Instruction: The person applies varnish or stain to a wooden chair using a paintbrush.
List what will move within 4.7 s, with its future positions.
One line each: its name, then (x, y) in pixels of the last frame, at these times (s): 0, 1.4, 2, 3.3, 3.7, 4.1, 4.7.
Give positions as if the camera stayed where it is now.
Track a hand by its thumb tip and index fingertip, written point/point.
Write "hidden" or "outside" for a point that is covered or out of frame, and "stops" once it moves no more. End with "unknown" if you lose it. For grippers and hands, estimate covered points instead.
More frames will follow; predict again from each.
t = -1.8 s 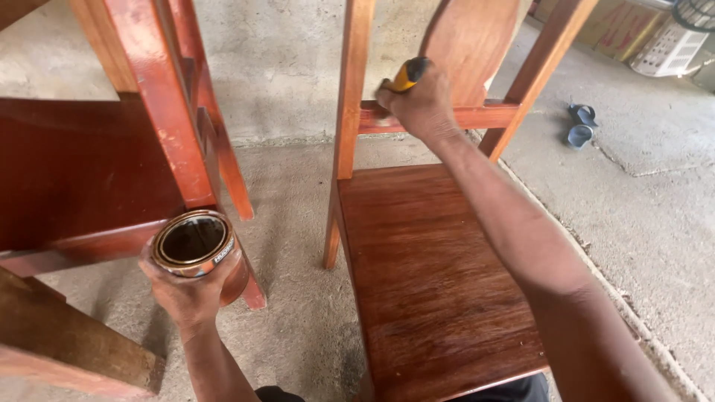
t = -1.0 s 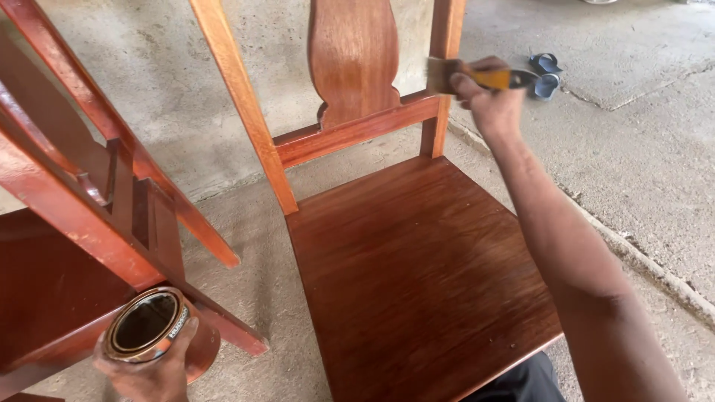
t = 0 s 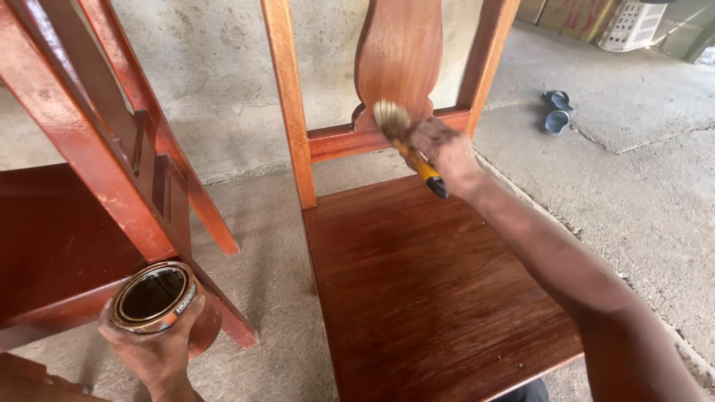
paintbrush with yellow and black handle: (411, 153) (465, 124) (464, 6) (451, 23) outside (415, 48) (400, 91)
open orange varnish can: (163, 306) (177, 301) (172, 303) stops
left hand: (200, 298)/(122, 304) (209, 295)/(134, 292) (205, 293)/(132, 293) (202, 290)/(131, 290) (202, 294)/(131, 289) (205, 292)/(127, 292) (204, 292)/(126, 292)
right hand: (414, 146)/(407, 132) (456, 123)/(457, 122) (447, 12)/(462, 2) (432, 48)/(431, 33) outside (401, 68)/(401, 59) (409, 75)/(394, 68)

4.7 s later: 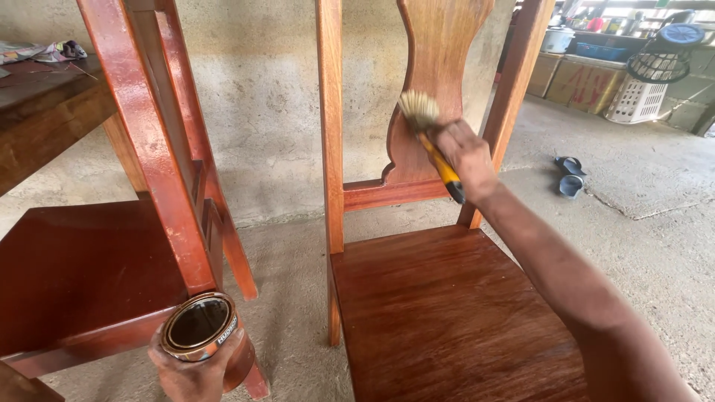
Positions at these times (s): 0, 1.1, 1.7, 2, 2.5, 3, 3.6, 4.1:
paintbrush with yellow and black handle: (433, 150) (461, 151) (415, 191) (451, 66) outside (391, 67) (409, 41) (393, 52)
left hand: (239, 329)/(168, 324) (247, 326)/(188, 314) (241, 328)/(173, 322) (241, 328)/(174, 325) (243, 324)/(172, 325) stops
right hand: (442, 136)/(429, 130) (448, 158)/(445, 155) (422, 185)/(408, 180) (432, 95)/(434, 82) outside (401, 50)/(391, 34) (424, 29)/(416, 21) (414, 27)/(402, 19)

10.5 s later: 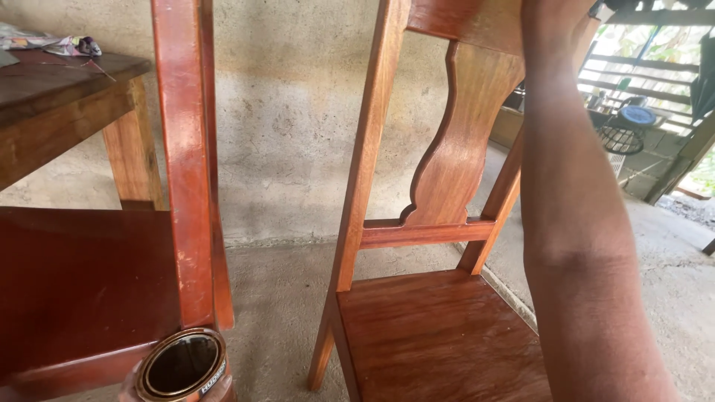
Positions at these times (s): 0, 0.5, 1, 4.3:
paintbrush with yellow and black handle: hidden hidden (430, 27) outside

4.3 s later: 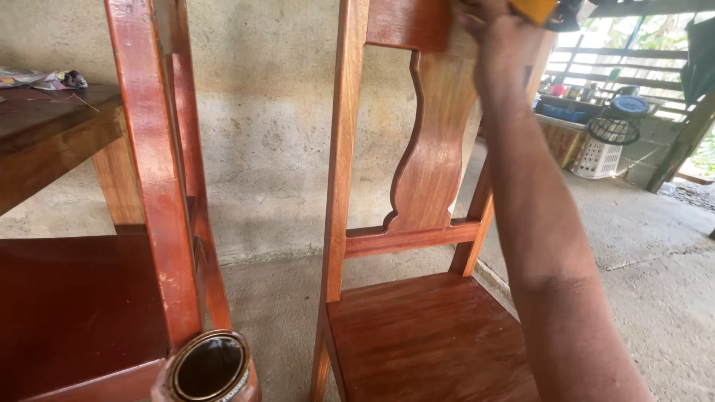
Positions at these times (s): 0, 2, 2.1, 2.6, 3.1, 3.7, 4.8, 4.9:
paintbrush with yellow and black handle: (530, 9) (316, 99) (305, 157) (346, 84) (337, 163) (328, 246) (350, 307) (354, 310)
open orange varnish can: hidden (196, 393) (194, 393) outside (186, 401) (172, 401) (192, 391) (194, 389)
right hand: outside (334, 95)/(337, 92) (323, 141)/(318, 135) (345, 72)/(346, 67) (365, 52)/(354, 49) (316, 265)/(317, 256) (355, 290)/(342, 291) (356, 315)/(354, 300)

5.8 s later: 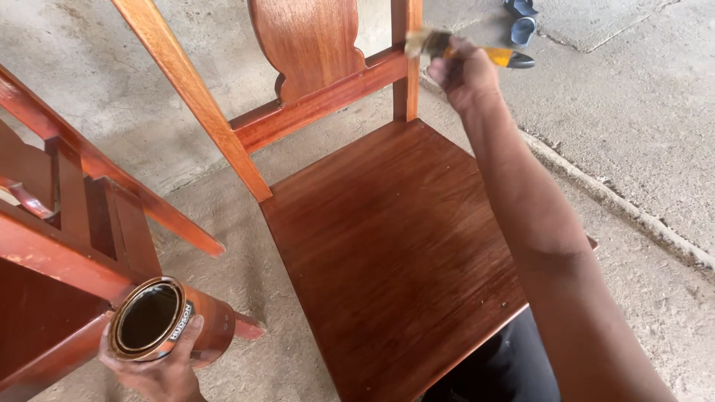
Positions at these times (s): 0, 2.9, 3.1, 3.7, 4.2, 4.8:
paintbrush with yellow and black handle: (469, 51) (401, 120) (400, 117) (438, 83) (451, 86) (330, 141)
open orange varnish can: (168, 322) hidden hidden hidden (129, 336) (145, 342)
right hand: (455, 44)/(446, 47) (388, 113)/(401, 105) (385, 124)/(398, 116) (424, 83)/(436, 82) (435, 80)/(447, 80) (313, 134)/(332, 128)

